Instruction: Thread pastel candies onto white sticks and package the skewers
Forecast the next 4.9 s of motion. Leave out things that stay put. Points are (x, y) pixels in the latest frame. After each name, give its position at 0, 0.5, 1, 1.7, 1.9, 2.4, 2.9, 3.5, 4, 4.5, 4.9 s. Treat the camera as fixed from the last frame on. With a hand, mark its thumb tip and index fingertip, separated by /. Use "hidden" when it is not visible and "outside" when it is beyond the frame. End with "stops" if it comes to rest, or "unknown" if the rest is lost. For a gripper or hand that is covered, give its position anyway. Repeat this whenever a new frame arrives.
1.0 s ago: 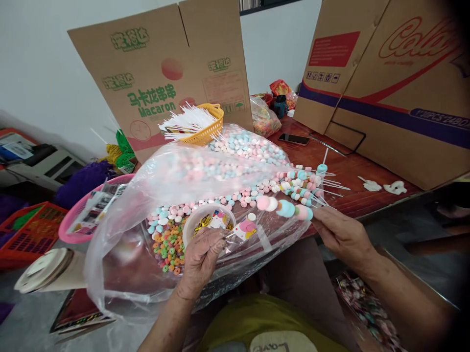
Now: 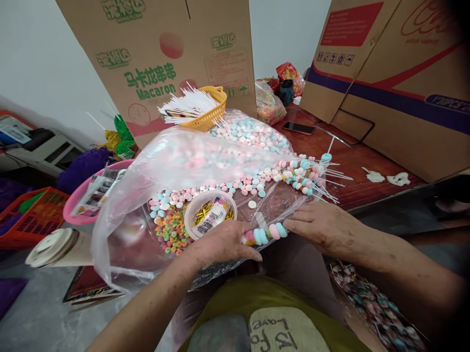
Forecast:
pink and blue candy skewer: (266, 228) (253, 236) (250, 234) (243, 232) (244, 236) (243, 243) (235, 243) (238, 246) (242, 239) (243, 236) (237, 236)
clear printed candy wrapper: (248, 239) (241, 239) (244, 236) (243, 232) (244, 235) (243, 243) (236, 242) (240, 244) (244, 239) (245, 236) (241, 235)
left hand: (262, 258)/(249, 246) (233, 273)/(234, 240) (248, 265)/(243, 251) (245, 240)/(229, 231) (253, 251)/(239, 237) (258, 272)/(245, 258) (243, 234)/(247, 236) (251, 232)/(253, 231) (249, 234)/(245, 242) (242, 234)/(242, 239) (239, 236)/(241, 217)

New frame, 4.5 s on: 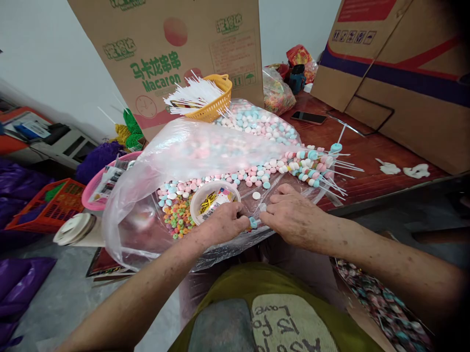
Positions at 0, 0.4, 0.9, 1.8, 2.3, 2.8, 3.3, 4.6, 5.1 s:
pink and blue candy skewer: (246, 224) (240, 223) (241, 234) (239, 225) (235, 238) (233, 240) (217, 252) (184, 256) (189, 251)
clear printed candy wrapper: (248, 224) (244, 222) (243, 232) (239, 225) (235, 238) (232, 243) (216, 254) (184, 260) (189, 254)
stack of printed wrappers: (220, 200) (220, 200) (220, 200) (220, 200) (220, 200) (220, 200) (220, 200) (190, 220) (176, 222)
left hand: (245, 221)/(245, 226) (241, 222)/(244, 205) (262, 241)/(262, 232) (252, 229)/(250, 229) (245, 222)/(246, 241) (241, 217)/(244, 240) (240, 228)/(238, 246) (187, 232)/(190, 232) (190, 225)/(193, 224)
right hand: (273, 222)/(271, 226) (272, 211)/(281, 220) unknown

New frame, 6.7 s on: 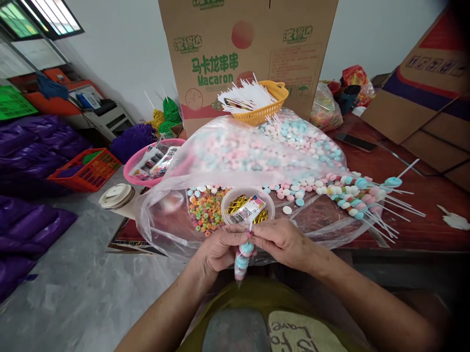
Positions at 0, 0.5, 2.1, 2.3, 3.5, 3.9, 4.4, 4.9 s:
pink and blue candy skewer: (244, 256) (261, 207) hidden hidden hidden hidden hidden hidden
clear printed candy wrapper: (243, 259) (261, 210) hidden hidden hidden hidden hidden hidden
clear printed candy wrapper: hidden hidden hidden (264, 202) (291, 212) (283, 217) (277, 217) (277, 219)
left hand: (252, 237)/(252, 239) (254, 209)/(247, 204) (252, 199)/(252, 198) (257, 204)/(263, 197) (279, 221)/(287, 218) (267, 221)/(276, 216) (263, 222)/(271, 216) (262, 224)/(269, 219)
right hand: (252, 238)/(257, 248) (271, 204)/(271, 213) (387, 270)/(387, 256) (318, 229)/(319, 208) (366, 193)/(361, 192) (365, 199)/(363, 199) (362, 212)/(345, 202) (365, 225)/(344, 213)

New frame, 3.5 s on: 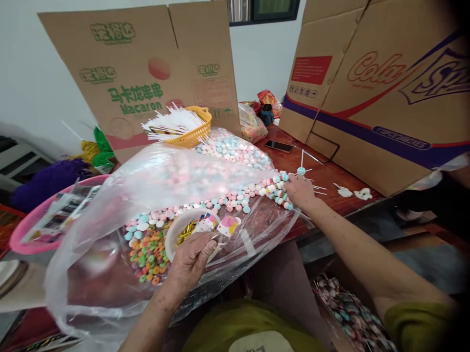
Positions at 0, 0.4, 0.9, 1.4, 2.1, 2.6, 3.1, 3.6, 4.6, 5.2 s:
white and yellow candy skewer: hidden hidden (248, 212) (246, 222) (237, 239) (234, 247) (231, 246) (227, 251) (204, 280) (195, 303)
clear printed candy wrapper: (223, 230) (215, 238) (211, 239) (211, 242) (225, 245) (230, 248) (229, 248) (227, 251) (206, 275) (195, 303)
left hand: (212, 244)/(220, 237) (201, 248)/(209, 239) (198, 250)/(205, 240) (197, 253)/(205, 244) (209, 247)/(215, 242) (234, 259)/(225, 242) (241, 262)/(232, 239) (217, 271)/(217, 259) (207, 280)/(217, 282) (206, 264)/(211, 277)
right hand: (287, 189)/(285, 189) (288, 193)/(288, 194) (278, 210)/(267, 204) (279, 222)/(264, 216) (268, 234)/(255, 235) (260, 247)/(261, 257) (257, 242)/(253, 247) (257, 241)/(259, 247) (231, 237)/(242, 243) (208, 261)/(216, 264)

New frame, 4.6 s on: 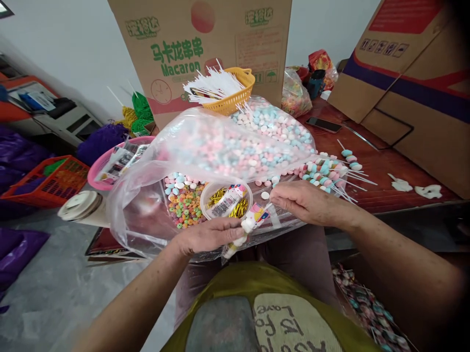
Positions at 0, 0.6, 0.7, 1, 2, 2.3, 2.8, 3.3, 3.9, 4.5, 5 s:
white and yellow candy skewer: (243, 233) (232, 250) (230, 251) (231, 258) (199, 255) (193, 253) (196, 260) (204, 253) (192, 237) (189, 234) (197, 232)
clear printed candy wrapper: (245, 230) (232, 250) (230, 251) (231, 258) (199, 255) (193, 253) (196, 260) (204, 253) (192, 237) (189, 234) (197, 232)
left hand: (248, 232)/(253, 238) (244, 221)/(246, 233) (245, 227)/(247, 238) (246, 234)/(248, 243) (205, 235)/(208, 236) (198, 229)/(200, 230) (201, 233)/(200, 235) (210, 228)/(207, 229) (195, 218)/(197, 220) (191, 213)/(193, 215) (200, 210)/(200, 212)
right hand: (273, 202)/(282, 210) (245, 220)/(251, 225) (245, 224)/(252, 233) (247, 222)/(245, 226) (234, 210)/(238, 213) (230, 203)/(231, 208) (236, 209)/(235, 211) (227, 205)/(228, 201) (232, 195)/(230, 199) (237, 204)/(234, 207) (233, 205)/(233, 208)

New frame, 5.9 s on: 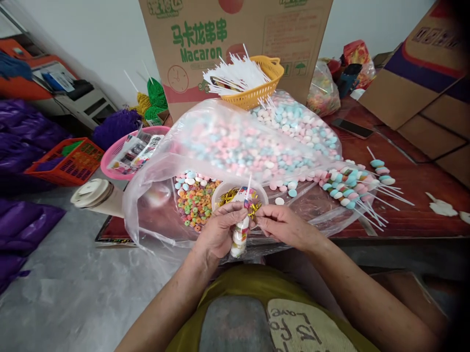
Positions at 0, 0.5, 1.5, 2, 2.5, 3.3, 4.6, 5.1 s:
white and yellow candy skewer: (240, 234) (249, 228) (244, 248) (247, 246) (248, 238) (245, 261) (252, 196) hidden
clear printed candy wrapper: (240, 234) (249, 228) (244, 248) (247, 246) (248, 238) (245, 261) (252, 196) hidden
gold twist tie: (253, 212) (264, 215) (252, 221) (253, 217) (257, 208) (253, 227) hidden hidden
left hand: (249, 213)/(246, 210) (263, 208)/(258, 207) (253, 227)/(256, 205) (255, 216)/(251, 219) (259, 215)/(256, 216) (204, 173)/(261, 202) (258, 223)/(264, 230) (276, 227)/(264, 231)
right hand: (257, 220)/(262, 228) (269, 213)/(272, 223) (250, 225)/(258, 235) (259, 219)/(257, 227) (262, 222)/(257, 229) (265, 228)/(267, 239) (256, 226)/(267, 241) unknown

